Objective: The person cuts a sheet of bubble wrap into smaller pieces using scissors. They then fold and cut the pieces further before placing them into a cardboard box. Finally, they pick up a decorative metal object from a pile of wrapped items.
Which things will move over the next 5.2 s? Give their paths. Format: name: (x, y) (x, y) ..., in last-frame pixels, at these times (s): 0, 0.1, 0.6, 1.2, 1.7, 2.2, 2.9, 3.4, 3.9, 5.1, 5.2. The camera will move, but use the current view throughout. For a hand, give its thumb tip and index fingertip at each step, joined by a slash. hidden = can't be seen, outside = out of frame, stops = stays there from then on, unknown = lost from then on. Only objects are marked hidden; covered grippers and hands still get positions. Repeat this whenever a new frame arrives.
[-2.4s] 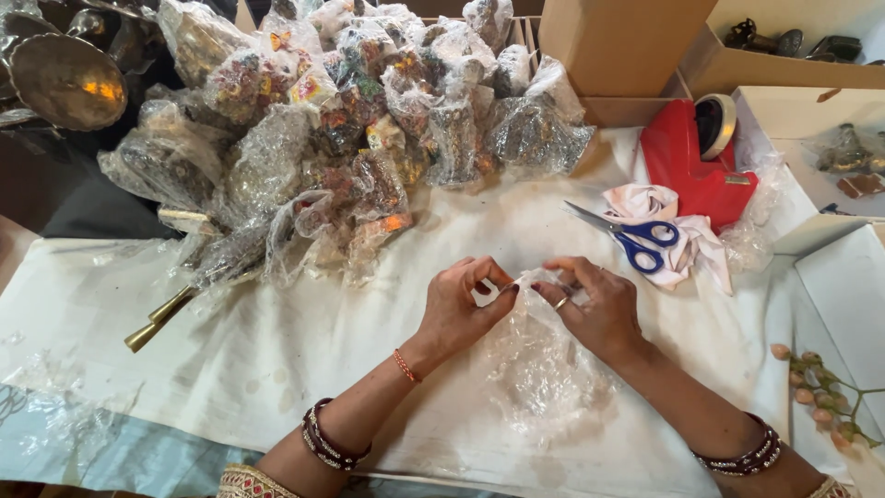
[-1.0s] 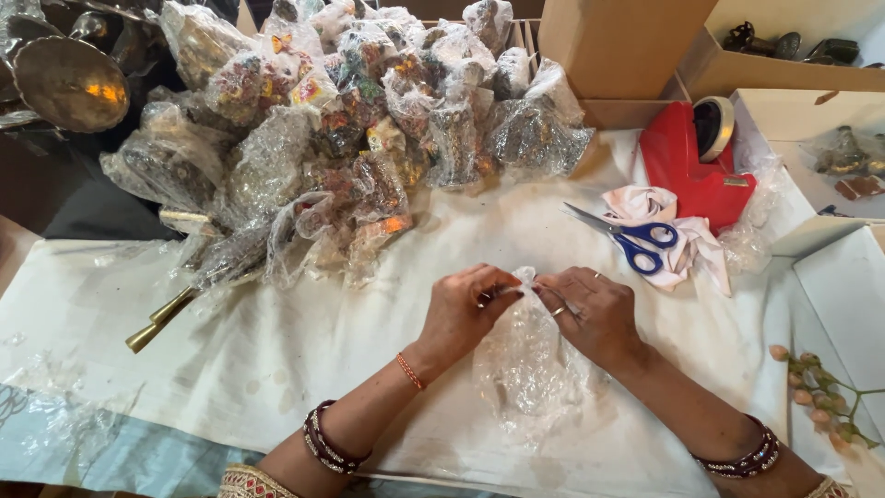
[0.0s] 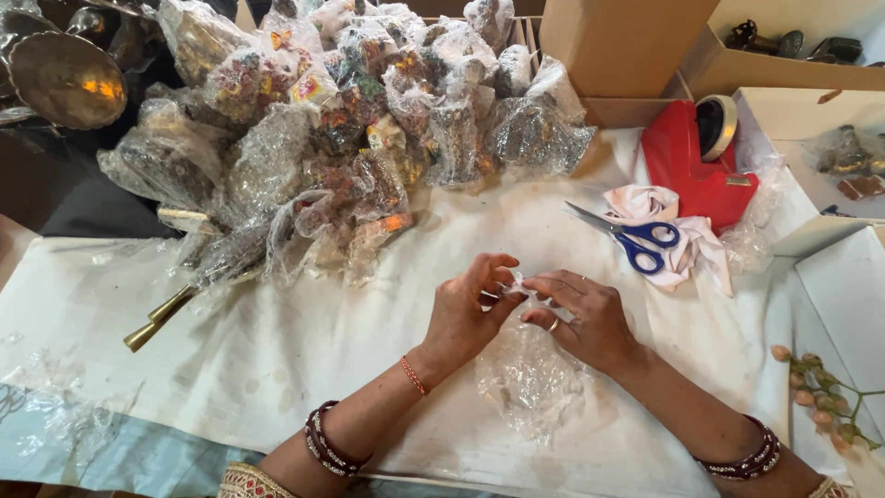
clear bubble wrap sheet: (531, 360) (537, 360) (537, 357) (512, 354) (509, 350) (512, 334) (491, 305) (493, 297) (487, 290) (481, 319) (481, 319)
blue-handled scissors: (625, 232) (625, 232) (625, 232) (625, 232) (625, 232) (625, 232) (620, 226) (616, 230) (583, 227) (530, 285) (530, 283)
left hand: (520, 294)/(511, 262) (518, 298)/(516, 261) (534, 305)/(517, 244) (527, 302)/(522, 300) (536, 314)/(522, 276) (538, 321)/(522, 266) (497, 267)/(496, 256) (488, 255)/(490, 241) (474, 243)/(477, 234) (478, 252)/(485, 255) (479, 252)/(487, 255)
right hand: (526, 312)/(530, 283) (525, 311)/(531, 283) (545, 291)/(547, 278) (545, 288)/(551, 280) (548, 282)/(550, 272) (548, 283)/(544, 277) (628, 233)/(632, 225) (638, 260)/(640, 226) (592, 260)/(599, 219) (549, 330)/(537, 284) (552, 326)/(538, 283)

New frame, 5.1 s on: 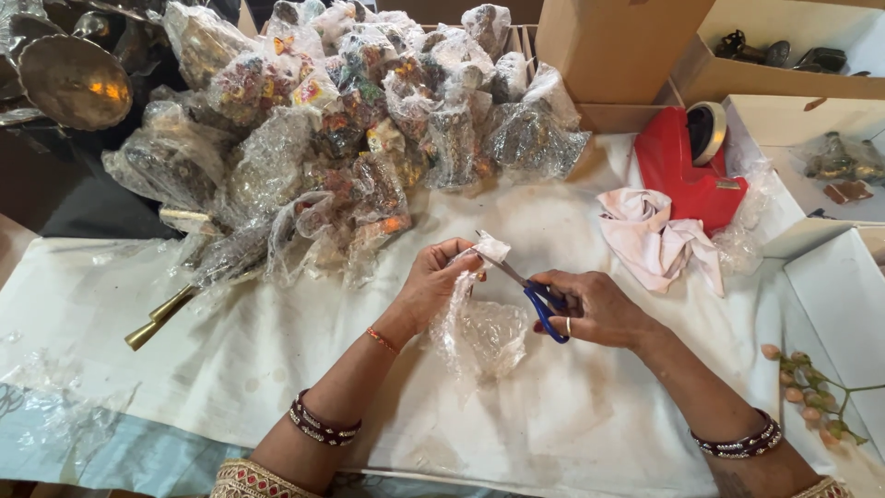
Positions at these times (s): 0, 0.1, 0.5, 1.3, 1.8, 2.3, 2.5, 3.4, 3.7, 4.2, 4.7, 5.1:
clear bubble wrap sheet: (480, 321) (480, 321) (479, 322) (480, 326) (479, 329) (479, 328) (479, 323) (497, 336) (499, 336) (538, 329) (526, 339) (528, 293)
blue-handled scissors: (528, 286) (528, 285) (526, 286) (526, 288) (526, 293) (524, 285) (538, 260) (633, 231) stops
left hand: (477, 255)/(484, 258) (478, 255)/(486, 258) (474, 253)/(481, 257) (485, 265)/(488, 270) (489, 273)/(492, 277) (487, 268)/(491, 271) (480, 258)/(484, 260) (502, 278)/(506, 271) (498, 275)/(505, 265) (529, 325)/(522, 254) (507, 281)/(509, 274) (456, 243)/(459, 239)
right hand: (547, 331)/(535, 287) (550, 328)/(536, 285) (553, 319)/(529, 284) (555, 321)/(528, 287) (553, 328)/(528, 295) (550, 312)/(527, 284) (549, 302)/(539, 264) (546, 276)/(554, 251) (541, 289)/(542, 277) (559, 269)/(568, 267) (513, 331)/(539, 259) (579, 261)/(572, 246)

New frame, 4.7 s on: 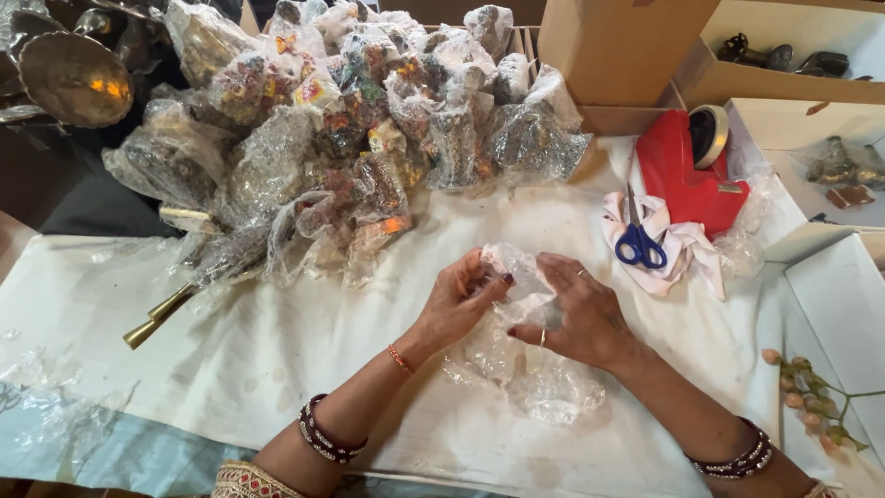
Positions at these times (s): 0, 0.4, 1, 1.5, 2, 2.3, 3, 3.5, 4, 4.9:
clear bubble wrap sheet: (527, 339) (529, 292) (520, 305) (522, 296) (528, 306) (523, 302) (539, 335) (520, 364) (519, 359) (458, 308)
left hand: (508, 281)/(509, 273) (457, 243)/(460, 238) (482, 260)/(488, 273) (448, 236)/(453, 241) (507, 293)/(513, 276) (486, 309)/(482, 292) (505, 300)/(482, 312) (510, 291)/(503, 292) (507, 279)/(508, 283) (470, 252)/(462, 249)
right hand: (514, 330)/(540, 259) (581, 261)/(573, 245) (535, 285)/(574, 220) (591, 247)/(586, 240) (548, 289)/(562, 258) (542, 293)/(548, 254) (572, 268)/(572, 240) (534, 306)/(541, 281) (545, 286)/(549, 276) (622, 253)/(649, 231)

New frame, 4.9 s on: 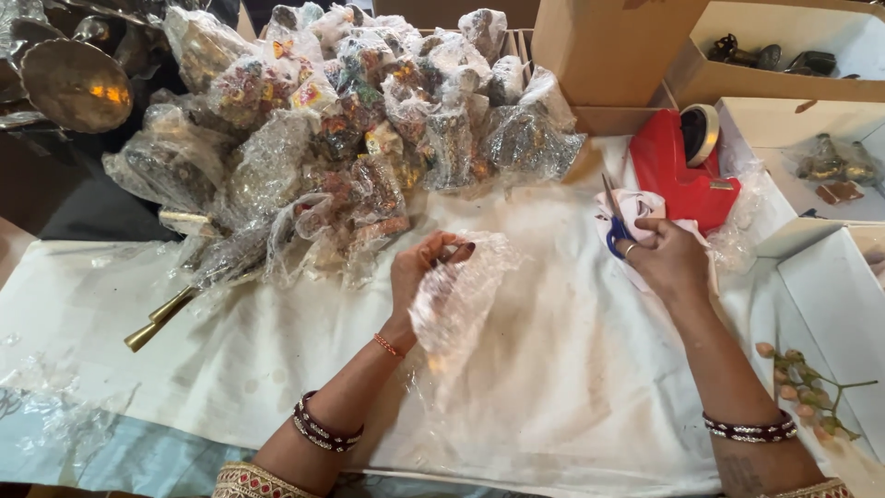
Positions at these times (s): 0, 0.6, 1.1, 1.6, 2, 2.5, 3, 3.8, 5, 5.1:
clear bubble wrap sheet: (456, 304) (460, 309) (506, 327) (496, 335) (487, 336) (472, 319) (450, 291) (461, 319) stops
blue-handled scissors: (617, 225) (568, 247) (614, 233) (581, 256) (583, 258) (561, 253) (522, 286) stops
left hand: (467, 249)/(460, 246) (482, 267)/(484, 253) (513, 346)/(497, 230) (528, 315)/(498, 233) (517, 300)/(507, 261) (480, 259)/(482, 260) (442, 224)/(444, 228) (478, 254)/(479, 262) stops
right hand: (617, 249)/(642, 228) (550, 275)/(548, 252) (578, 253)/(594, 234) (551, 278)/(564, 254) (549, 277)/(559, 254) (541, 280)/(547, 250) (521, 321)/(524, 289) (525, 328)/(518, 303) (528, 321)/(512, 300) (528, 320)/(512, 302)

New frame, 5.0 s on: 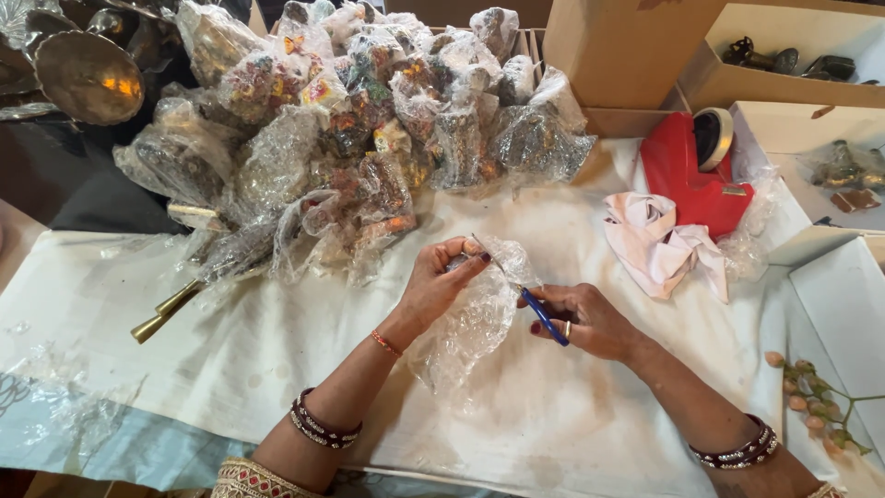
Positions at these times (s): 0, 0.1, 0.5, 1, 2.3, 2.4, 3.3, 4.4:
clear bubble wrap sheet: (467, 321) (467, 321) (464, 329) (466, 336) (480, 344) (479, 344) (542, 290) (544, 254)
blue-handled scissors: (527, 295) (525, 293) (525, 297) (524, 296) (641, 245) (640, 241) (645, 253) (645, 253)
small bubble wrap offcut: hidden hidden (443, 233) (443, 233) (443, 233) (443, 233) (443, 233) (447, 279)
left hand: (487, 258)/(489, 267) (485, 258)/(487, 265) (488, 265)/(492, 270) (495, 278)/(491, 286) (508, 285)/(508, 270) (510, 283)/(508, 269) (482, 268)/(477, 253) (443, 287)/(443, 283)
right hand: (536, 324)/(520, 303) (536, 323)/(520, 305) (540, 324)/(522, 305) (538, 323)/(519, 298) (665, 267)/(657, 260) (659, 256)/(653, 255) (612, 231)/(608, 232) (580, 286)/(564, 271)

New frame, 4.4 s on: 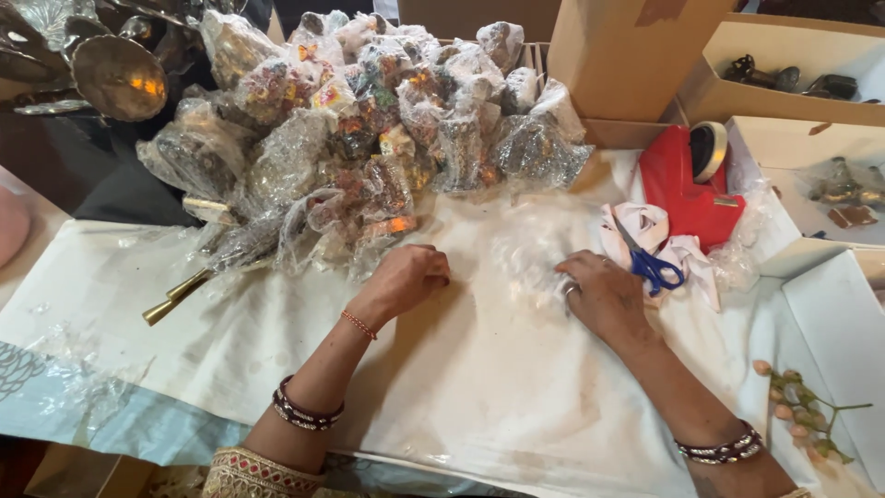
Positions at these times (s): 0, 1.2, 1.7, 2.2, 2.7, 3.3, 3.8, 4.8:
clear bubble wrap sheet: (542, 256) (569, 244) stops
small bubble wrap offcut: (442, 270) hidden hidden (420, 275) (470, 229) (342, 282) hidden hidden
bunch of clear plastic scraps: (90, 373) (90, 373) (90, 373) (90, 373) (90, 373) (90, 373) (90, 373) (115, 387)
left hand: (442, 282)/(442, 278) (431, 260)/(442, 214) (379, 283)/(377, 257) (401, 279)/(419, 268) (477, 236)/(463, 219) (361, 276)/(362, 260) (331, 351)/(343, 329) (145, 376)/(120, 364)
right hand: (574, 287)/(560, 271) (590, 271)/(587, 259) (590, 275)/(589, 258) (587, 273)/(588, 260) (585, 274)/(585, 260) (584, 275)/(581, 259) (583, 272)/(585, 259) (592, 265)/(592, 253)

